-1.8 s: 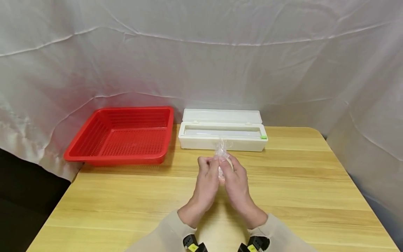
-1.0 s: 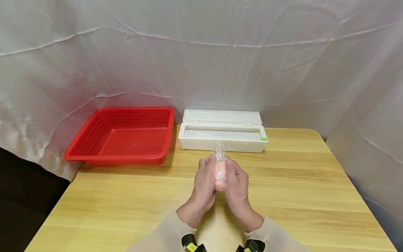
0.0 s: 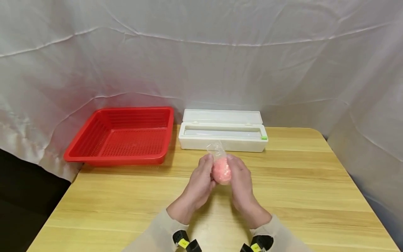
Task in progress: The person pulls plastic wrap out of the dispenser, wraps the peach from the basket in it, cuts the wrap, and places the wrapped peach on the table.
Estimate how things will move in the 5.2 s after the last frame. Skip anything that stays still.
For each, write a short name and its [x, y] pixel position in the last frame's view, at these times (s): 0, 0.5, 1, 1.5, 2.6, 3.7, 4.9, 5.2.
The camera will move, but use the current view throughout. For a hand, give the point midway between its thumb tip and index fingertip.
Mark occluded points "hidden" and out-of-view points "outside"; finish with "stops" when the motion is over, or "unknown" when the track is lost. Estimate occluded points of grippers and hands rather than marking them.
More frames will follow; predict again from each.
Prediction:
peach in clear plastic wrap: [221, 172] [224, 169] [219, 167] [220, 173] [219, 166] [213, 171] [207, 169] [209, 172]
left hand: [216, 154] [221, 154] [220, 159] [220, 161] [221, 163] [215, 170] [210, 170] [211, 173]
right hand: [227, 156] [234, 154] [230, 153] [226, 156] [230, 151] [244, 151] [244, 157] [245, 152]

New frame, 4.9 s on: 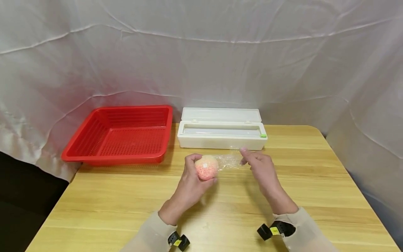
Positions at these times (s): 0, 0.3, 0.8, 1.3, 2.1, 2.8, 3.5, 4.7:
peach in clear plastic wrap: [207, 168] [209, 171] [209, 172] [211, 174] [216, 179] [221, 184] [221, 180] [215, 180]
left hand: [209, 168] [210, 172] [212, 171] [215, 172] [220, 173] [224, 177] [220, 169] [222, 166]
right hand: [243, 156] [244, 151] [242, 153] [236, 152] [236, 160] [229, 166] [231, 167] [217, 158]

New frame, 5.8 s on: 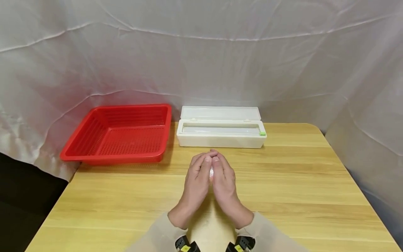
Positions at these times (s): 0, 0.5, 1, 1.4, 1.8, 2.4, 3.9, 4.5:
peach in clear plastic wrap: [211, 174] [207, 168] [211, 171] [212, 167] [212, 164] [214, 167] [209, 162] [209, 164]
left hand: [215, 155] [207, 152] [213, 155] [214, 153] [214, 153] [215, 150] [206, 144] [208, 150]
right hand: [214, 154] [218, 152] [210, 154] [214, 150] [214, 151] [216, 149] [207, 160] [208, 158]

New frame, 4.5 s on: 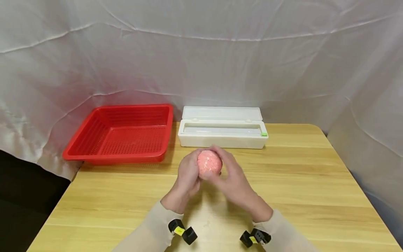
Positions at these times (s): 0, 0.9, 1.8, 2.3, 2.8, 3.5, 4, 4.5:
peach in clear plastic wrap: [210, 165] [216, 169] [215, 159] [215, 160] [214, 162] [210, 161] [216, 164] [214, 164]
left hand: [209, 150] [217, 150] [213, 153] [212, 154] [212, 157] [213, 161] [218, 162] [217, 164]
right hand: [209, 158] [216, 149] [215, 158] [219, 158] [219, 163] [219, 160] [220, 159] [219, 165]

